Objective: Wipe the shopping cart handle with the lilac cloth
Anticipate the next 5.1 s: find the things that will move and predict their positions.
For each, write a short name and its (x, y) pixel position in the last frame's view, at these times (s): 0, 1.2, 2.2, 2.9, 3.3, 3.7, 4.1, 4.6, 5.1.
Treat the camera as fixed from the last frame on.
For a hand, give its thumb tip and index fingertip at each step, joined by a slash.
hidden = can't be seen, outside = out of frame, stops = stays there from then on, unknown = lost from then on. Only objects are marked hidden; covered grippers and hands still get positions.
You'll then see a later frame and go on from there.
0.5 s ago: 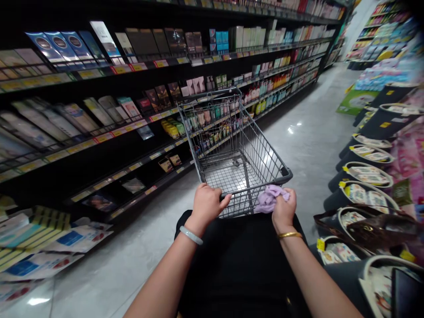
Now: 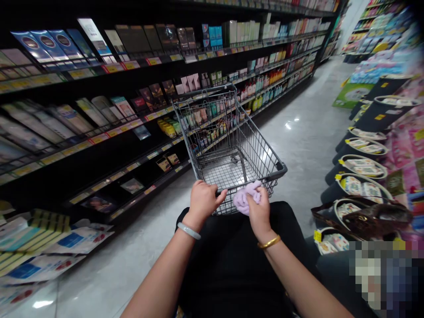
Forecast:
grey wire shopping cart: (223, 147) (220, 151) (212, 158) (208, 149) (208, 147) (209, 146) (209, 147) stops
lilac cloth: (245, 197) (233, 195) (243, 197) (233, 202) (240, 197) (236, 198) (236, 197) (239, 202) (242, 199)
left hand: (226, 190)/(216, 197) (226, 198)/(214, 196) (227, 213)/(218, 210) (224, 207)/(217, 208) (229, 195)/(215, 205) stops
right hand: (248, 196)/(251, 192) (220, 183)/(223, 185) (224, 197)/(229, 197) (215, 203)/(213, 205) (223, 200)/(227, 203) (231, 201)/(232, 201) (232, 198)/(230, 200) (229, 208)/(228, 207) (238, 203)/(237, 203)

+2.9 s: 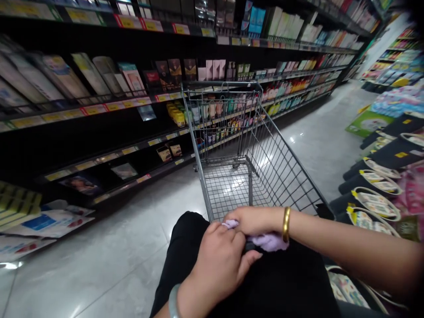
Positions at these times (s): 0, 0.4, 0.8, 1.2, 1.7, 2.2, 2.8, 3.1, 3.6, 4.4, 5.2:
grey wire shopping cart: (240, 159) (238, 154) (239, 154) (238, 155) (239, 156) (236, 157) (238, 155) (242, 156) (246, 155) (242, 156) (232, 153)
lilac cloth: (265, 240) (275, 234) (262, 230) (263, 228) (264, 234) (266, 229) (278, 221) (257, 220) (257, 221) (253, 228) (215, 212)
left hand: (260, 254)/(244, 247) (266, 235)/(238, 239) (268, 237)/(239, 239) (266, 235)/(238, 236) (262, 234)/(239, 237) (261, 233)/(239, 236) (251, 225)/(240, 236) (252, 226)/(240, 235) (250, 225)/(240, 235) (248, 224)/(239, 234) (243, 215)/(235, 226)
right hand: (239, 235)/(234, 236) (250, 233)/(251, 236) (258, 234)/(253, 230) (259, 230)/(253, 229) (249, 239)/(247, 236) (260, 233)/(257, 232) (281, 224)/(278, 222) (264, 228)/(258, 224) (266, 228)/(257, 224) (239, 232)/(238, 231) (216, 211)/(213, 208)

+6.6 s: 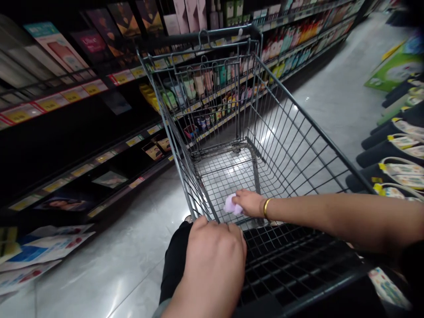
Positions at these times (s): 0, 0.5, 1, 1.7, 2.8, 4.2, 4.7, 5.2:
grey wire shopping cart: (241, 148) (239, 149) (234, 153) (236, 155) (239, 155) (243, 154) (243, 154) (241, 161)
lilac cloth: (233, 205) (239, 208) (249, 206) (224, 213) (257, 217) (262, 255) (266, 265) (273, 283)
left hand: (234, 232)/(230, 247) (236, 232)/(233, 248) (237, 234)/(233, 251) (237, 233)/(231, 246) (238, 234)/(233, 250) (240, 233)/(234, 251) (239, 236)/(233, 254) (242, 241)/(233, 253)
right hand: (241, 209)/(234, 202) (249, 210)/(240, 202) (259, 208)/(251, 201) (234, 227)/(230, 223) (270, 223)/(257, 214) (249, 248)/(239, 240) unknown

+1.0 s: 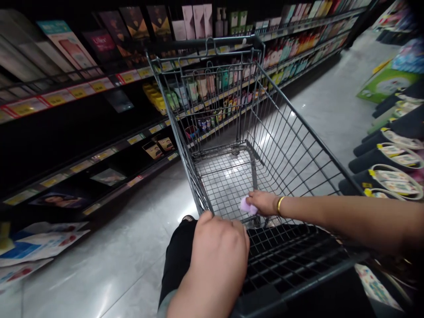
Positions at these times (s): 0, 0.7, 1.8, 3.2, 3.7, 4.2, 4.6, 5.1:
grey wire shopping cart: (238, 154) (240, 155) (243, 155) (247, 154) (247, 155) (246, 160) (254, 162) (270, 171)
lilac cloth: (248, 206) (224, 212) (256, 216) (260, 253) (264, 260) (272, 274) (254, 276) (292, 298)
left hand: (240, 227)/(236, 243) (240, 227)/(234, 238) (241, 228)/(236, 243) (243, 227)/(237, 243) (242, 229)/(236, 245) (245, 233)/(236, 245) (247, 239)/(238, 249) (273, 291)/(260, 298)
right hand: (257, 208)/(250, 201) (234, 226)/(230, 221) (268, 222)/(255, 214) (248, 245)/(238, 238) unknown

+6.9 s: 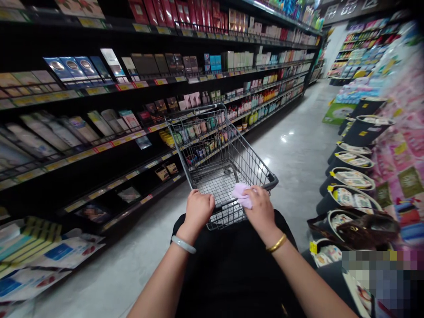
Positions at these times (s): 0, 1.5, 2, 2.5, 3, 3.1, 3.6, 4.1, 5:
grey wire shopping cart: (217, 161) (214, 163) (215, 161) (218, 159) (220, 159) (219, 159) (218, 160) (211, 164) (198, 169)
lilac cloth: (242, 194) (247, 202) (244, 206) (258, 211) (244, 210) (243, 207) (245, 206) (259, 199) (248, 186)
left hand: (212, 195)/(211, 205) (218, 196)/(217, 205) (229, 193)/(228, 202) (251, 197)/(248, 204) (235, 210)/(231, 196) (228, 202)/(223, 196) (238, 199)/(226, 198) (250, 197)/(242, 197) (235, 186)/(231, 190)
right hand: (247, 203)/(243, 195) (245, 205)/(249, 199) (242, 211)/(245, 203) (250, 216)/(257, 206) (250, 214)/(243, 206) (250, 212)/(242, 205) (250, 210)/(241, 202) (261, 200)/(257, 195) (254, 196)/(247, 184)

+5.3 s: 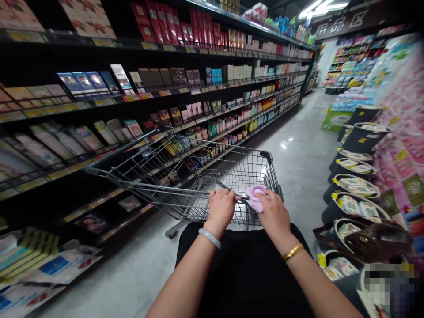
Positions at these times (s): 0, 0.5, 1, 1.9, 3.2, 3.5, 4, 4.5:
grey wire shopping cart: (197, 180) (192, 183) (191, 183) (187, 185) (190, 183) (188, 183) stops
lilac cloth: (256, 197) (250, 195) (251, 196) (234, 201) (250, 200) (236, 203) (244, 203) (243, 200)
left hand: (239, 197)/(234, 200) (232, 197)/(229, 198) (226, 198)/(223, 201) stops
right hand: (262, 207)/(253, 195) (254, 202)/(248, 193) (255, 205)/(249, 194) (241, 209)/(232, 199) (245, 185)/(251, 193) (228, 186)/(229, 185) (243, 204)/(239, 193) (243, 202)/(241, 192)

